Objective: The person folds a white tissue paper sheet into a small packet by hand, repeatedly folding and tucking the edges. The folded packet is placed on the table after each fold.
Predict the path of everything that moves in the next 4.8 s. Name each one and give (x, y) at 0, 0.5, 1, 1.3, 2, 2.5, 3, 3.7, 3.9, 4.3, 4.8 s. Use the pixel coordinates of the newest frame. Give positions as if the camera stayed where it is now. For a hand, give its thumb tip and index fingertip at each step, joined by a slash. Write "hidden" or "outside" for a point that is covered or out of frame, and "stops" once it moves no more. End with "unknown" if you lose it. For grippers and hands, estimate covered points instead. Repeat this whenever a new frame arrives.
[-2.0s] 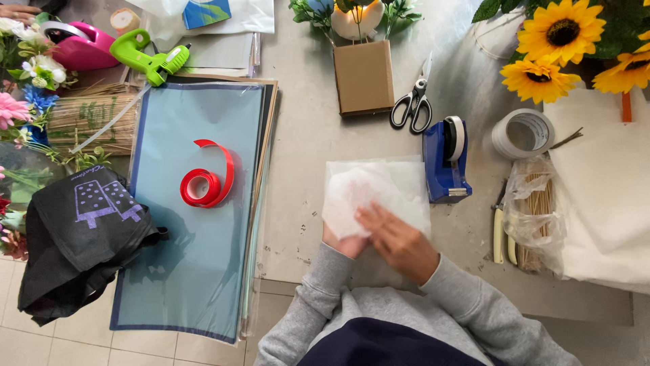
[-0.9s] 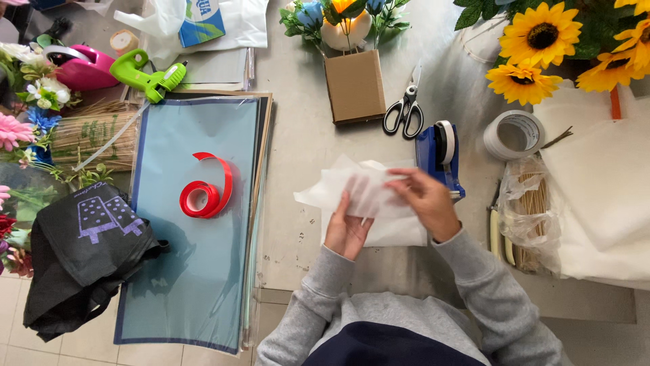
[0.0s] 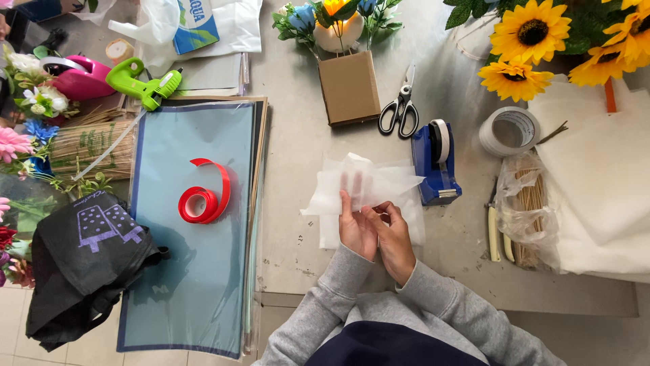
white tissue paper sheet: (363, 187) (373, 188) (386, 199) (379, 198) (372, 212) (379, 218) (370, 215) (368, 212) (370, 216) (373, 221) (353, 231)
left hand: (337, 179)/(362, 173) (330, 208)/(302, 179) (390, 189)/(399, 176) (382, 197)/(385, 186) (368, 194)/(348, 147) (386, 181)/(407, 197) (367, 186)/(377, 202) (376, 204)/(378, 215) (381, 208)/(383, 221) (385, 217)/(382, 214) (359, 206)/(363, 208)
right hand: (361, 207)/(367, 209) (372, 204)/(382, 199) (387, 210)/(396, 208) (390, 194)/(399, 193) (391, 184)/(386, 182) (391, 186)/(397, 183) (386, 180)/(383, 178) (386, 203)/(386, 194) (387, 209)/(385, 202) (388, 216)/(388, 219) (444, 187)/(444, 187)

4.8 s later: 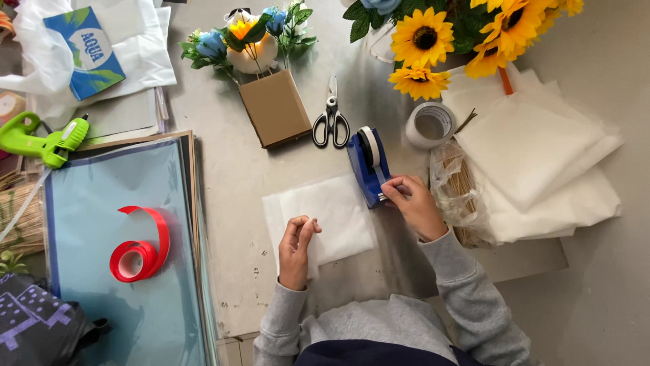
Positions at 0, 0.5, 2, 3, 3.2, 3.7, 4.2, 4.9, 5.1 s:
white tissue paper sheet: (308, 249) (306, 250) (329, 260) (316, 266) (311, 237) (320, 256) (329, 252) (325, 253) (325, 229)
left hand: (308, 223)/(313, 223) (301, 222)/(307, 222) (328, 225)/(333, 224) (325, 228)/(325, 235) (339, 232)/(323, 217) (336, 224)/(339, 222) (340, 217)/(334, 213) (335, 220)/(343, 219) (347, 231)/(333, 214)
right hand: (385, 186)/(386, 186) (390, 201)/(394, 207) (330, 227)/(320, 191) (325, 232)/(325, 229) (327, 219)/(330, 220) (338, 222)/(333, 219) (337, 212)/(339, 210) (338, 223)/(345, 225) (339, 213)/(345, 215)

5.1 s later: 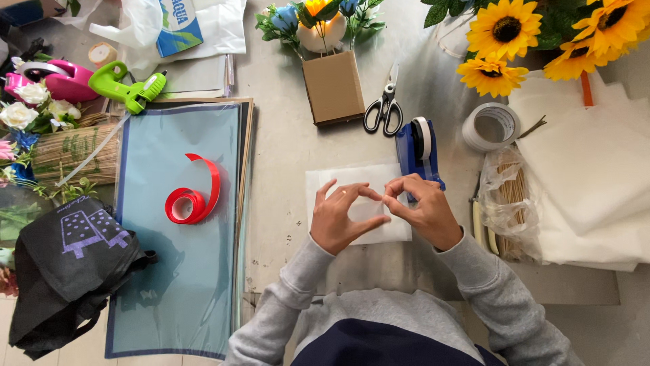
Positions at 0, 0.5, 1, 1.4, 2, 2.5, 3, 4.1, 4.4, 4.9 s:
white tissue paper sheet: (366, 211) (363, 248) (385, 225) (369, 243) (369, 225) (373, 233) (375, 230) (348, 230) (353, 194) (352, 186)
left hand: (387, 217)/(376, 198) (377, 212)/(382, 212) (389, 205)/(383, 202) (382, 211)/(383, 208) (384, 203)/(377, 200) (381, 208)/(382, 195) (385, 202)/(381, 202) (372, 208)/(377, 216) (359, 211)/(381, 223) (377, 210)/(363, 191)
right hand: (382, 198)/(388, 202) (385, 213)/(386, 212) (391, 199)/(391, 201) (385, 212)/(383, 206) (388, 199)/(388, 196) (392, 200)/(391, 197) (389, 202)/(389, 200) (382, 206)/(382, 207) (392, 192)/(390, 203) (390, 181)/(386, 202)

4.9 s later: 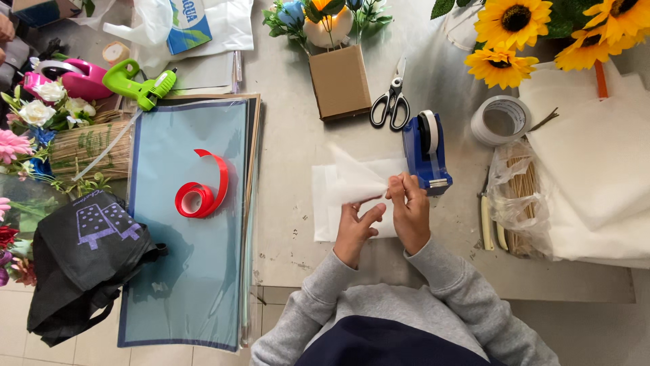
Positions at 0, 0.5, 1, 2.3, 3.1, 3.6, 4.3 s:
white tissue paper sheet: (355, 181) (351, 182) (288, 143) (292, 129) stops
white tissue paper sheet: hidden hidden (362, 198) (378, 155) (343, 204) (346, 202) (339, 192)
left hand: (382, 206)/(368, 187) (353, 189)/(347, 188) (295, 150)/(285, 149) (337, 202)/(340, 186) (305, 207)/(337, 186) (349, 206)/(346, 196) (314, 195)/(316, 187)
right hand: (395, 176)/(391, 197) (384, 178)/(382, 205) (343, 243)/(349, 219) (364, 226)/(352, 184) (360, 222)/(354, 218) (357, 199)/(354, 200) (369, 218)/(363, 208)

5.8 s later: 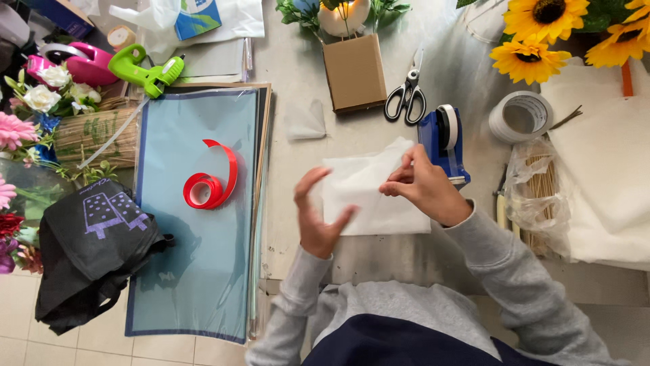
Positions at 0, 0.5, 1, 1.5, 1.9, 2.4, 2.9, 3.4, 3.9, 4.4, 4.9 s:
white tissue paper sheet: (368, 178) (387, 183) (382, 181) (375, 184) (369, 213) (366, 225) (375, 199) (375, 203) (371, 219) (373, 197) (324, 199)
left hand: (361, 207)/(321, 170) (402, 179)/(397, 171) (389, 190)/(399, 193) (400, 181)/(405, 163) (383, 175)/(395, 185) (386, 185)/(392, 199) (393, 188)/(388, 186) (394, 196)/(394, 194) (394, 198)/(394, 199) (384, 192)/(383, 190) (322, 174)/(325, 171)
right hand: (380, 187)/(403, 168) (394, 179)/(404, 164) (403, 159)/(400, 158) (388, 168)/(399, 169) (389, 174)/(399, 173) (394, 183)/(396, 178) (398, 182)/(395, 196) (394, 196)/(400, 196) (396, 196)/(397, 196) (393, 193)/(399, 201) (447, 171)/(447, 170)

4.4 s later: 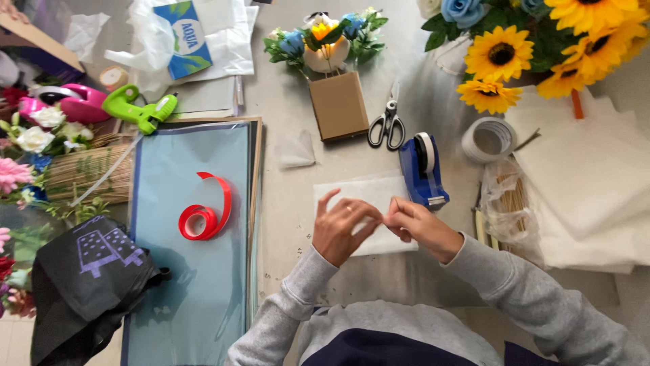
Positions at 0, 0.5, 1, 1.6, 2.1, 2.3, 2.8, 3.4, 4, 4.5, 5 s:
white tissue paper sheet: (368, 224) (321, 227) (326, 231) (345, 234) (355, 254) (352, 258) (341, 247) (329, 257) (332, 250) (336, 253) (342, 261)
left hand: (378, 218)/(377, 216) (318, 203)/(321, 200) (329, 198)/(329, 195) (348, 193)/(351, 191) (365, 211)/(368, 211) (364, 215)/(366, 217) (363, 228)/(358, 219) (348, 223)/(350, 225) (354, 230)/(355, 226) (357, 228)/(363, 220) (361, 229)/(363, 225)
right hand: (387, 219)/(393, 226) (433, 194)/(433, 192) (437, 207)/(442, 213) (428, 230)/(430, 225) (379, 220)/(387, 175) (372, 220)/(378, 177) (360, 223)/(363, 190) (349, 224)/(348, 218) (354, 225)/(357, 222) (357, 222)/(362, 223) (364, 227)/(364, 223)

